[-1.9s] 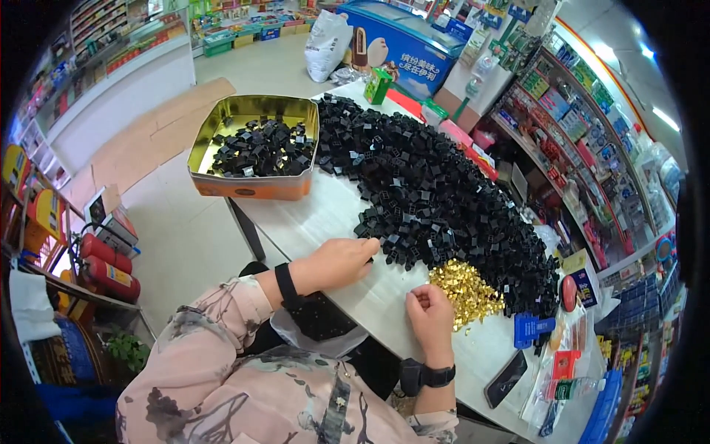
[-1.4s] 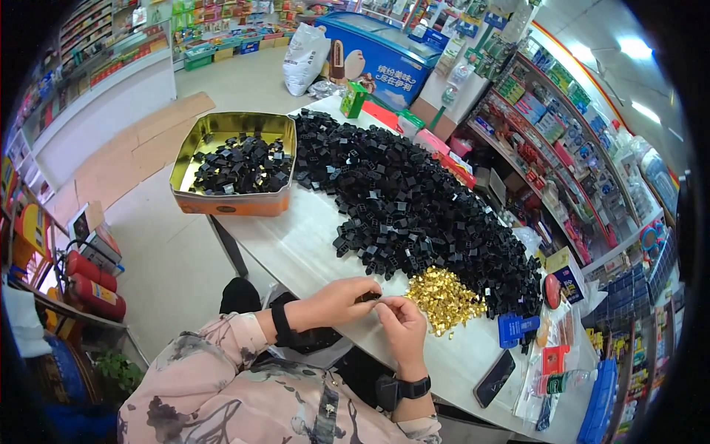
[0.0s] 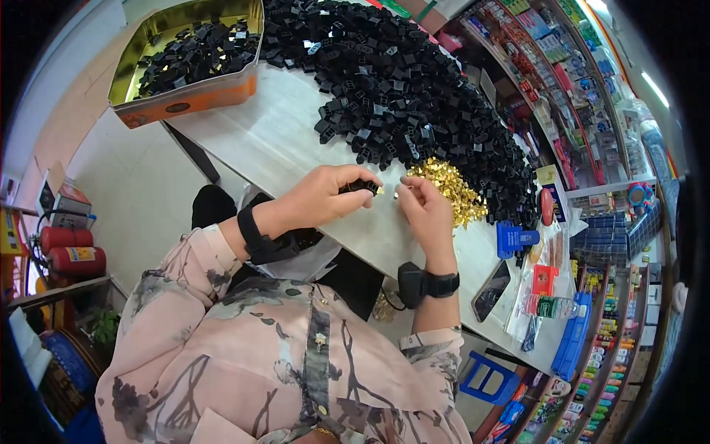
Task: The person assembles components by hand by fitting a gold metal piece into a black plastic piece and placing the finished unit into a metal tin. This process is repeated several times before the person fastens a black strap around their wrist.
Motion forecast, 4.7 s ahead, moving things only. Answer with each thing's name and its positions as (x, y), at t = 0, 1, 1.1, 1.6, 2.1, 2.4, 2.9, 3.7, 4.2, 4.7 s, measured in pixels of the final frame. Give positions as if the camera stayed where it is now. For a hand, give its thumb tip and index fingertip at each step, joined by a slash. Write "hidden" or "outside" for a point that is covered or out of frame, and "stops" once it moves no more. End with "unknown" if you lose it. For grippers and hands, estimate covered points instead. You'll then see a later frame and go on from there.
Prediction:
small gold metal piece: (397, 194) (383, 193) (380, 195) (372, 197) (378, 194) (375, 196) (371, 197) hidden hidden hidden
right hand: (403, 189)/(404, 188) (393, 198)/(390, 189) (391, 199)/(389, 189) (381, 201)/(380, 203) (390, 193)/(386, 195) (385, 197)/(383, 202) (382, 199)/(377, 202) (392, 185)/(387, 176) (382, 200)/(379, 200) (378, 203)/(373, 206)

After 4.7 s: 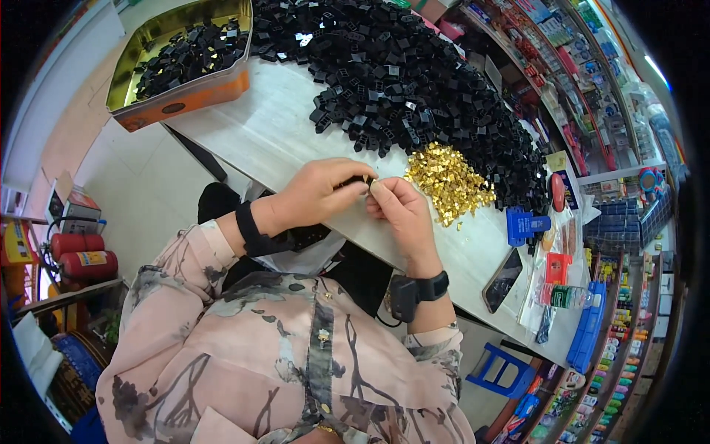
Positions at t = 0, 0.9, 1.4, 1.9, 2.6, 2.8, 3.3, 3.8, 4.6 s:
black plastic piece: (361, 180) (311, 234) hidden hidden hidden hidden hidden hidden hidden
black plastic piece: hidden hidden hidden (345, 158) (367, 183) (364, 181) (366, 187) (356, 172) (361, 179)
small gold metal piece: hidden hidden hidden hidden (382, 187) (379, 185) (371, 178) (362, 171) (368, 178)
left hand: (362, 190)/(376, 177) (314, 245)/(323, 239) (342, 144)/(341, 131) (341, 165)/(341, 157) (368, 194)/(373, 178) (364, 191)/(373, 176) (365, 196)/(373, 184) (367, 184)/(364, 170) (362, 190)/(370, 179)
right hand: (379, 190)/(374, 193) (412, 183)/(415, 182) (419, 187)/(418, 185) (385, 185)/(383, 170) (391, 186)/(390, 180) (380, 187)/(382, 182) (381, 191)/(379, 194) (408, 178)/(413, 173) (379, 191)/(381, 183)

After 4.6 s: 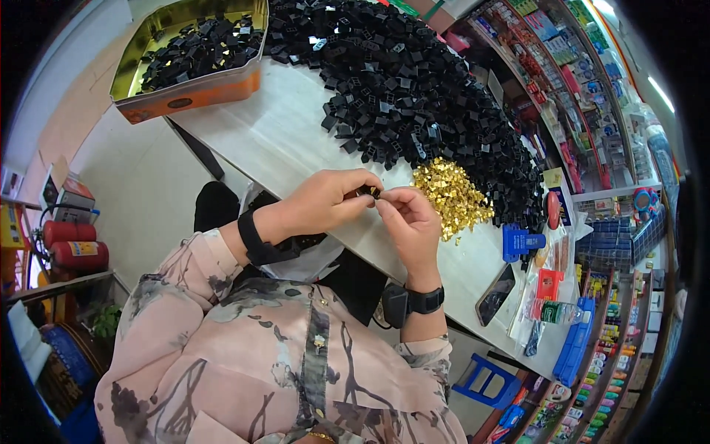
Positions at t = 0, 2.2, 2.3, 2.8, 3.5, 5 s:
black plastic piece: hidden (376, 182) (376, 182) (377, 190) (381, 200) (378, 200)
left hand: (368, 202)/(376, 192) (380, 195)/(384, 180) (380, 195)/(384, 180) (375, 199)/(384, 185) (373, 207)/(388, 197) (375, 207)/(387, 197)
right hand: (384, 204)/(387, 197) (399, 193)/(396, 191) (400, 193)/(397, 192) (390, 200)/(388, 205) (389, 206)/(387, 212) (393, 207)/(391, 213)

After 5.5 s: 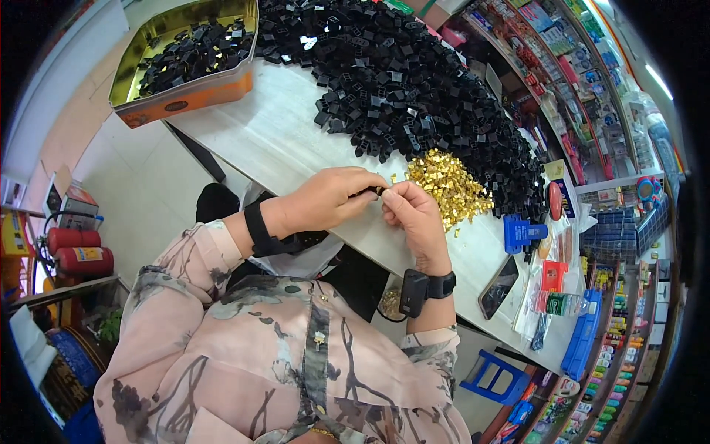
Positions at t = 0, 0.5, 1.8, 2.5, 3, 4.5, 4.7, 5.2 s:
small gold metal piece: hidden hidden hidden hidden (400, 177) (368, 179) (366, 184) (359, 182)
left hand: (369, 200)/(385, 188) (372, 185)/(378, 183) (351, 191)/(357, 176) (354, 195)/(367, 181) (359, 181)/(358, 167) (354, 188)/(363, 174) stops
right hand: (387, 194)/(387, 202) (384, 190)/(383, 198) (368, 184)/(364, 174) (367, 190)/(369, 195) (408, 184)/(414, 179) (379, 182)/(375, 185) (375, 188)/(370, 193) (370, 186)/(367, 192)

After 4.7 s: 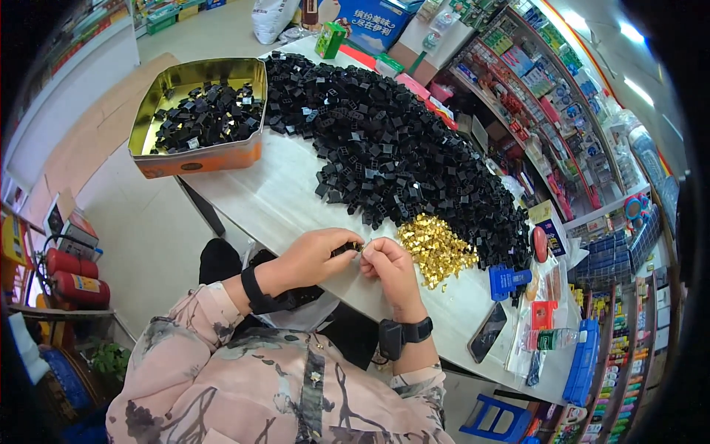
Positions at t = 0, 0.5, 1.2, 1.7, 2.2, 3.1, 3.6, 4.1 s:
black plastic piece: (349, 246) (348, 246) (317, 220) hidden hidden hidden hidden hidden
black plastic piece: hidden hidden hidden hidden (317, 195) (356, 237) (356, 243) (356, 253)
left hand: (351, 255)/(360, 240) (350, 254)/(359, 240) (332, 204)/(336, 206) (323, 198)/(323, 183) (316, 205)/(311, 189) (356, 244)/(357, 232) (355, 250)/(362, 237) (353, 261)/(363, 250)
right hand: (369, 250)/(364, 255) (365, 249)/(362, 254) (397, 244)/(395, 242) (378, 251)/(384, 246) (383, 249)/(384, 245) (373, 244)/(371, 236) (370, 247)/(369, 245) (368, 257)/(368, 261)

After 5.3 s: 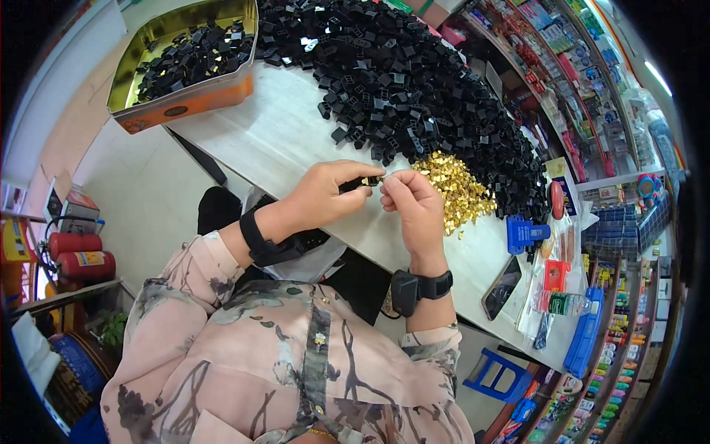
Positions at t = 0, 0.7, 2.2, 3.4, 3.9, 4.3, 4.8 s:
black plastic piece: (361, 182) (359, 187) (301, 260) hidden hidden hidden hidden
small gold metal piece: (380, 179) (368, 186) (309, 261) hidden hidden hidden hidden
left hand: (368, 191)/(377, 175) (364, 193)/(375, 181) (311, 248)/(314, 251) (347, 151)/(342, 136) (368, 193)/(364, 177) (376, 189)/(382, 172) (369, 183)/(377, 170)
right hand: (396, 181)/(390, 185) (379, 190)/(376, 196) (413, 190)/(418, 179) (404, 183)/(410, 181) (411, 176)/(413, 171) (388, 186)/(385, 184) (397, 181)/(397, 182)

